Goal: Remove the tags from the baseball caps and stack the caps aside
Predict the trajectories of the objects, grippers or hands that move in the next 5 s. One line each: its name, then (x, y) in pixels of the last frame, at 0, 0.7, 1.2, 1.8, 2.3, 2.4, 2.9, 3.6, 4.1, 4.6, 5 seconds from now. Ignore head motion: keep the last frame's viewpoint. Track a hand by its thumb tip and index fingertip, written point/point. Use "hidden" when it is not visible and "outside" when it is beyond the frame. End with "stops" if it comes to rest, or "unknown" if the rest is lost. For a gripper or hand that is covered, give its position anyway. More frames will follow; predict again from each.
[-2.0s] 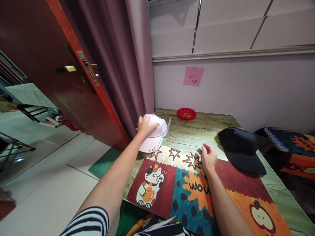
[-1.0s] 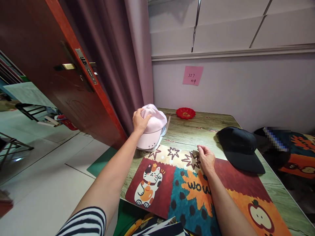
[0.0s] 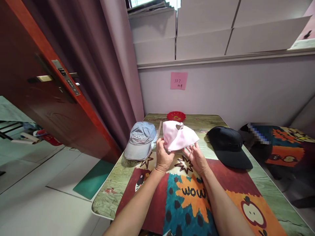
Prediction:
pink baseball cap: (178, 136) (188, 155) (189, 151) (188, 148) (182, 152) (184, 152) (186, 152) stops
left hand: (173, 149)/(167, 144) (178, 149)/(183, 143) (182, 156)/(183, 153) (181, 142)/(175, 137) (180, 146)/(177, 146) (179, 148)/(178, 145) (179, 144)/(177, 140) (185, 145)/(181, 139) (185, 147)/(182, 141) (187, 150)/(184, 143) (186, 149)/(184, 143)
right hand: (192, 145)/(192, 137) (184, 141)/(186, 144) (187, 154)/(188, 157) (195, 133)/(194, 137) (178, 144)/(179, 147) (179, 143)/(180, 146) (190, 133)/(187, 140) (186, 139)/(187, 147) (185, 142)/(189, 151) (186, 145)/(189, 151) (185, 144)/(185, 149)

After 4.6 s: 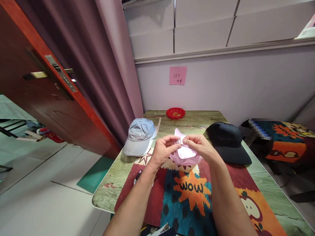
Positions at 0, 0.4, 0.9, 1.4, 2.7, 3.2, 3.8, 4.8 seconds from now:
pink baseball cap: (184, 149) (184, 150) (184, 150) (183, 150) (179, 150) (179, 150) (181, 146) (176, 147)
left hand: (183, 146)/(181, 139) (182, 146)/(181, 139) (182, 146)/(181, 140) (182, 145)/(180, 139) (172, 137)/(169, 141) (179, 136)/(177, 144) (175, 138)/(172, 141) (172, 131)/(176, 140)
right hand: (183, 141)/(185, 148) (182, 140)/(182, 146) (180, 141)/(182, 146) (180, 137)/(183, 145) (177, 144)/(178, 142) (178, 144)/(178, 141) (190, 142)/(192, 144) (176, 141)/(174, 141)

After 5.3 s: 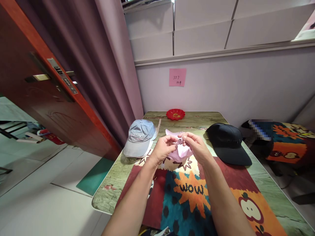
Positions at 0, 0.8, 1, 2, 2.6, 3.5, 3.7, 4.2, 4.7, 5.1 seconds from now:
left hand: (182, 147)/(178, 142) (181, 146)/(181, 141) (182, 145)/(181, 141) (185, 150)/(187, 147) (183, 147)/(184, 144) (184, 149)/(185, 146) (184, 149)/(185, 147) (179, 146)/(179, 143) stops
right hand: (183, 136)/(180, 138) (182, 139)/(185, 142) (183, 140)/(186, 143) (185, 147)/(188, 151) (183, 143)/(186, 146) (184, 145)/(186, 148) (184, 145)/(186, 148) (181, 142)/(182, 143) (182, 141)/(184, 145) (182, 142)/(184, 145)

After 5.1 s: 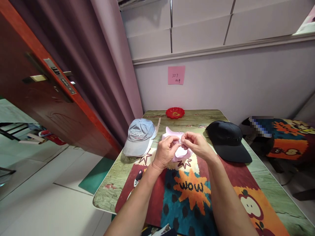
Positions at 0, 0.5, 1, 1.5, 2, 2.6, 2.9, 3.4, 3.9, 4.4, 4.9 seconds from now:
pink baseball cap: (179, 146) (179, 145) (178, 146) (175, 146) (172, 145) stops
left hand: (178, 144)/(180, 143) (179, 144)/(180, 144) (177, 142)/(178, 140) (173, 141)/(172, 145) (171, 142)/(171, 144) (168, 142)/(166, 144) (164, 142)/(162, 143) (166, 140)/(164, 142) (164, 141)/(164, 143) (163, 139)/(164, 140) (171, 141)/(172, 143)
right hand: (181, 140)/(183, 143) (181, 141)/(183, 144) (177, 146)/(176, 138) (174, 144)/(174, 138) (173, 144)/(171, 141) (175, 144)/(173, 142) (176, 144)/(174, 142) (172, 142)/(172, 137) (174, 143)/(174, 143) (177, 142)/(177, 142) (176, 141)/(174, 142)

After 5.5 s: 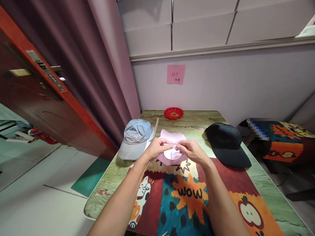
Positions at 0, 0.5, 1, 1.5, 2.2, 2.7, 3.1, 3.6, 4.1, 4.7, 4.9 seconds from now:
pink baseball cap: (172, 147) (171, 145) (169, 145) (175, 148) (169, 155) (168, 157) (170, 159) (166, 146) (219, 113) (228, 139) (228, 140)
left hand: (174, 146)/(172, 149) (171, 146)/(170, 150) (166, 141)/(166, 145) (151, 147)/(164, 139) (145, 131)/(161, 130) (152, 136)/(163, 137) (150, 136)/(166, 135) (149, 131)/(163, 129) (170, 163)/(169, 163) stops
right hand: (177, 146)/(177, 152) (177, 145)/(178, 152) (174, 144)/(176, 148) (194, 151)/(185, 141) (182, 139)/(176, 137) (198, 138)/(177, 138) (192, 135)/(175, 136) (185, 159)/(183, 153) (238, 127)/(231, 122) (248, 155)/(253, 157) (241, 153)/(258, 150)

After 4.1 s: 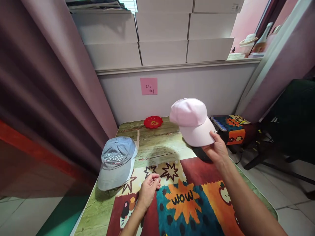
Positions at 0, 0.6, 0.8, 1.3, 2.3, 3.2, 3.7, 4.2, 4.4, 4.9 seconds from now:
pink baseball cap: (192, 121) (203, 140) (203, 140) (203, 141) stops
light blue baseball cap with white lettering: (116, 162) (116, 162) (116, 162) (116, 162) (120, 163) (144, 154) (166, 139) (166, 164) (169, 165) (168, 162)
left hand: (161, 178)/(160, 178) (160, 180)/(160, 179) (160, 180)/(160, 179) (161, 183)/(162, 182) (112, 151)/(116, 146) (126, 142)/(130, 144) (151, 147)/(155, 147) (157, 171)/(159, 172) (162, 155)/(165, 155) (160, 158)/(158, 155)
right hand: (208, 131)/(203, 128) (218, 149)/(222, 150) (214, 149)/(224, 143) unknown

